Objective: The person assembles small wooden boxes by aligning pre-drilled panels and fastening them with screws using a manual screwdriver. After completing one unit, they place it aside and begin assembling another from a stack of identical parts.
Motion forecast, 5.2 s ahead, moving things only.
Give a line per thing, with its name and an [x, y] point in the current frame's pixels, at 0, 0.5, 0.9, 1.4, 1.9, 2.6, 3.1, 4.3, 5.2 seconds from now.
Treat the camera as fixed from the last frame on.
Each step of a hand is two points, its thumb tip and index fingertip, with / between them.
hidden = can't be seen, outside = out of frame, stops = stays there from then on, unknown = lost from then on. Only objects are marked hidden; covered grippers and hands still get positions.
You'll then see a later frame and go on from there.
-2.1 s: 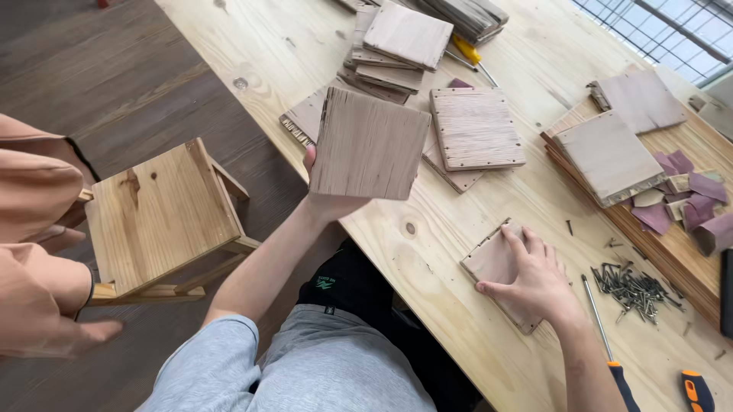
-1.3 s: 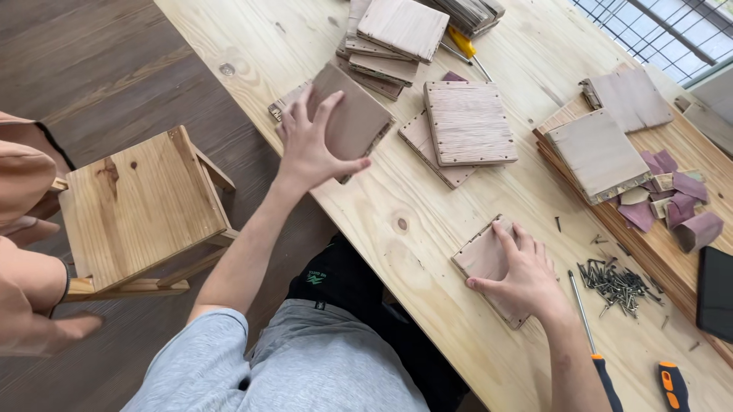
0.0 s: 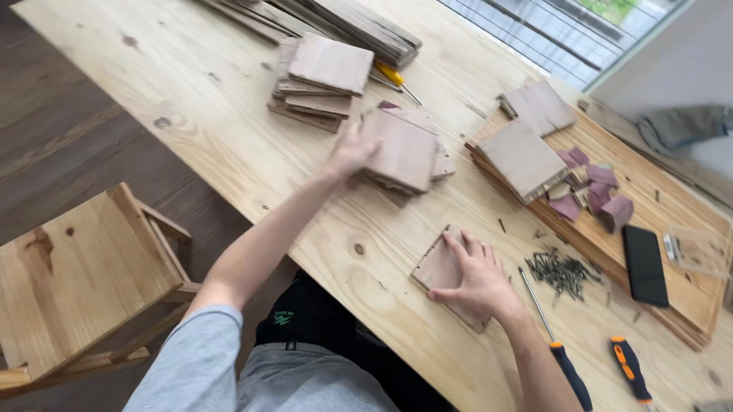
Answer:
square plywood panel: [399, 150] [427, 147] stops
square plywood panel: [392, 180] [418, 175] stops
pre-drilled plywood panel: [451, 276] [452, 277] [453, 279] [453, 276] [455, 262] [480, 236] [487, 230] [493, 222] [497, 224]
pre-drilled plywood panel: [295, 76] [298, 75] [292, 56] [310, 112] [389, 230] [439, 234] [432, 218] [454, 213] [453, 212]
left hand: [379, 135]/[365, 124] [297, 62]/[268, 60] [272, 54]/[283, 63] [274, 77]/[285, 77] [386, 190]/[399, 198] [437, 235]/[439, 217] [468, 272]/[463, 246] [478, 261]/[496, 237] [461, 255]/[492, 240]
right hand: [430, 301]/[443, 235] [432, 299]/[449, 232] [433, 302]/[449, 237] [425, 298]/[448, 231] [444, 315]/[458, 222] [444, 271]/[456, 248] [449, 267]/[476, 239] [539, 267]/[538, 269] [475, 271]/[473, 267]

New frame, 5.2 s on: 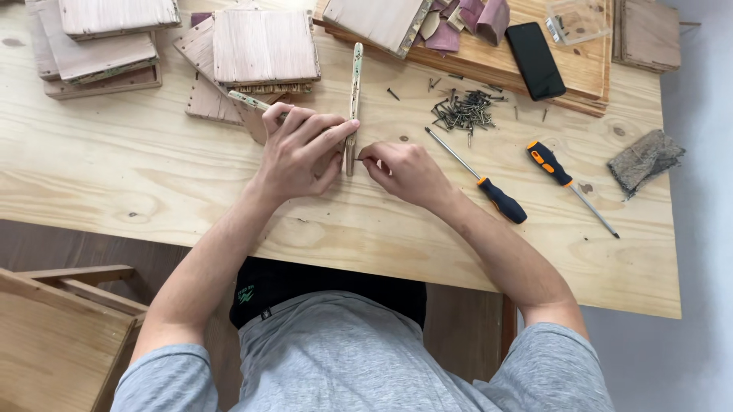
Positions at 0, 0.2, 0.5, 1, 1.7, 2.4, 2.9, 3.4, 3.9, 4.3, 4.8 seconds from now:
pre-drilled plywood panel: [273, 124] [271, 127] [267, 133] [267, 135] [270, 137] stops
left hand: [339, 158]/[355, 125] [339, 156]/[356, 127] [339, 155]/[354, 125] [340, 153]/[357, 125] [346, 150]/[360, 123] [356, 159]/[360, 124] [354, 159]/[363, 116] [350, 159]/[363, 113] [347, 167]/[358, 114] [353, 161]/[356, 113] [354, 166]/[357, 112]

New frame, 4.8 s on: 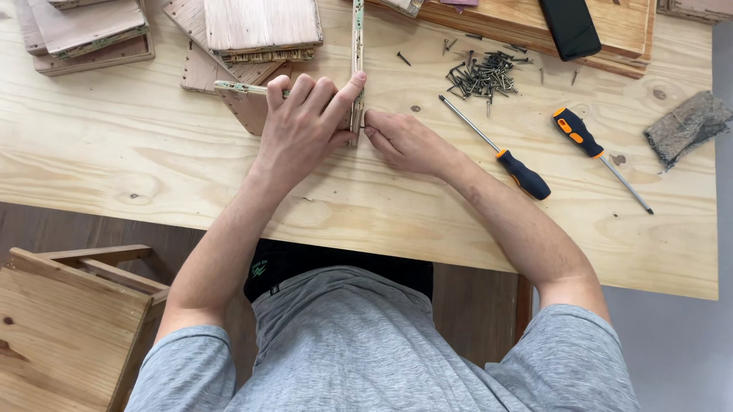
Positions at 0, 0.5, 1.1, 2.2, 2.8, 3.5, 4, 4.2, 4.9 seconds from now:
pre-drilled plywood panel: [357, 65] [355, 65] [350, 65] [347, 63] [346, 62] [351, 59] [341, 57] [342, 63] [350, 59]
black and orange screwdriver: [497, 150] [497, 150] [497, 150] [447, 144] [448, 144] [451, 136] [454, 126] [454, 130] [453, 133]
left hand: [358, 137]/[359, 74] [354, 137]/[354, 75] [349, 136]/[354, 73] [350, 127]/[353, 73] [350, 125]/[353, 74] [358, 127]/[355, 71] [354, 128]/[351, 70] [353, 131]/[353, 72] [357, 131]/[363, 96]
right hand: [367, 130]/[379, 137] [365, 127]/[372, 137] [426, 152]/[432, 129] [474, 155]/[473, 146] [473, 151]/[472, 140] [481, 139]/[479, 141] [479, 135]/[475, 120] [481, 135]/[476, 124] [477, 144]/[478, 126]

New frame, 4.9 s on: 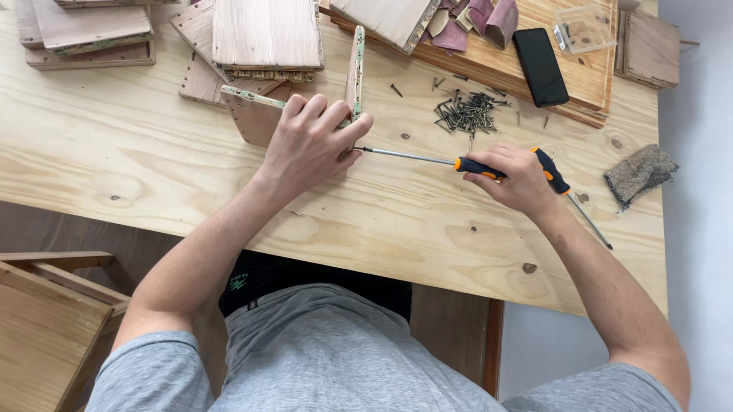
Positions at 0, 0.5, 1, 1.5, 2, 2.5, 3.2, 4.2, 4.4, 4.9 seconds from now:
black and orange screwdriver: [443, 161] [443, 164] [442, 162] [442, 165] [440, 169] [438, 171] [439, 170] [435, 170] [436, 173] [432, 179]
left hand: [354, 152]/[364, 121] [354, 152]/[365, 121] [353, 147]/[362, 121] [353, 151]/[363, 121] [354, 149]/[361, 123] [353, 151]/[360, 124] [351, 151]/[357, 125] [356, 153]/[362, 121] [366, 134]/[352, 107] [358, 114]/[351, 100]
right hand: [463, 173]/[464, 158] [463, 177]/[467, 163] [467, 170]/[464, 158] [467, 163]/[463, 165] [467, 168]/[462, 172] [459, 194]/[461, 178] [461, 180]/[460, 164] [455, 189]/[458, 175] [455, 195]/[459, 179] [450, 191]/[454, 179]

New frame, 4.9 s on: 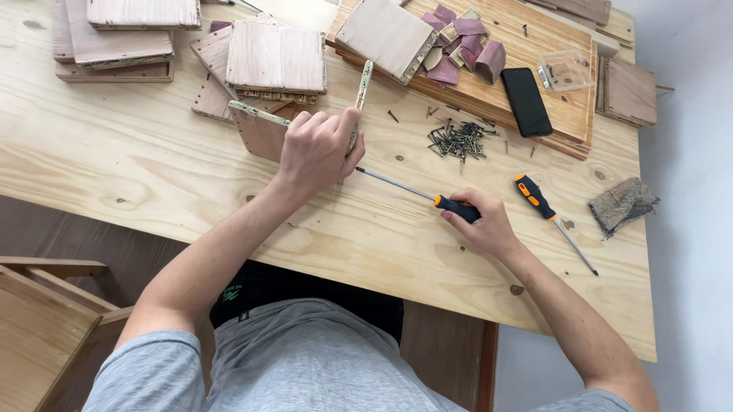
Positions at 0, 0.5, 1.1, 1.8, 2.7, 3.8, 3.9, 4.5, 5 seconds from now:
black and orange screwdriver: [427, 197] [432, 185] [431, 188] [430, 192] [428, 193] [429, 190] [433, 182] [427, 185] [424, 192]
left hand: [360, 132]/[354, 119] [359, 131]/[361, 122] [362, 133]/[362, 124] [362, 132]/[366, 121] [358, 172]/[362, 138] [351, 153]/[352, 140] [349, 155]/[353, 141] [347, 158]/[352, 144] [344, 165]/[335, 120]
right hand: [444, 210]/[448, 198] [449, 196]/[448, 185] [455, 188]/[451, 195] [448, 215]/[456, 197] [448, 205]/[451, 191] [456, 193]/[448, 195] [453, 205]/[459, 185] [457, 183]/[453, 190] [445, 206]/[445, 187]

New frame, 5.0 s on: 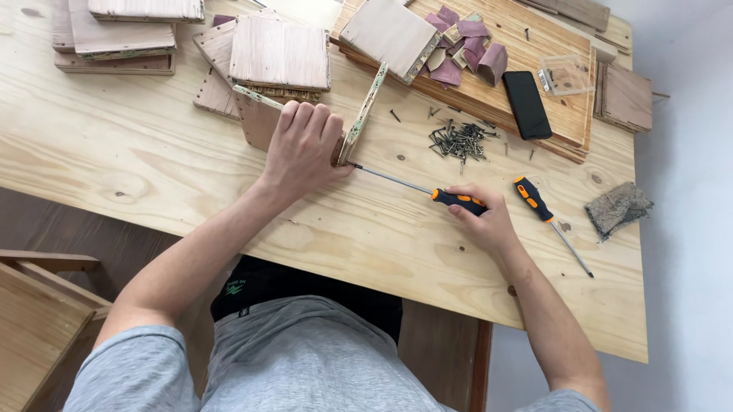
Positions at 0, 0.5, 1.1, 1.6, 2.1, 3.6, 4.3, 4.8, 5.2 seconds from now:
left hand: [348, 163]/[342, 117] [344, 161]/[329, 135] [346, 162]/[328, 134] [344, 162]/[329, 136] [346, 161]/[328, 137] [348, 163]/[360, 124] stops
right hand: [448, 205]/[448, 186] [452, 192]/[450, 182] [449, 202]/[449, 182] [452, 185]/[446, 202] [451, 187]/[445, 178] [471, 187]/[470, 183] [470, 203]/[472, 189] [461, 210]/[462, 194] [481, 188]/[463, 190]

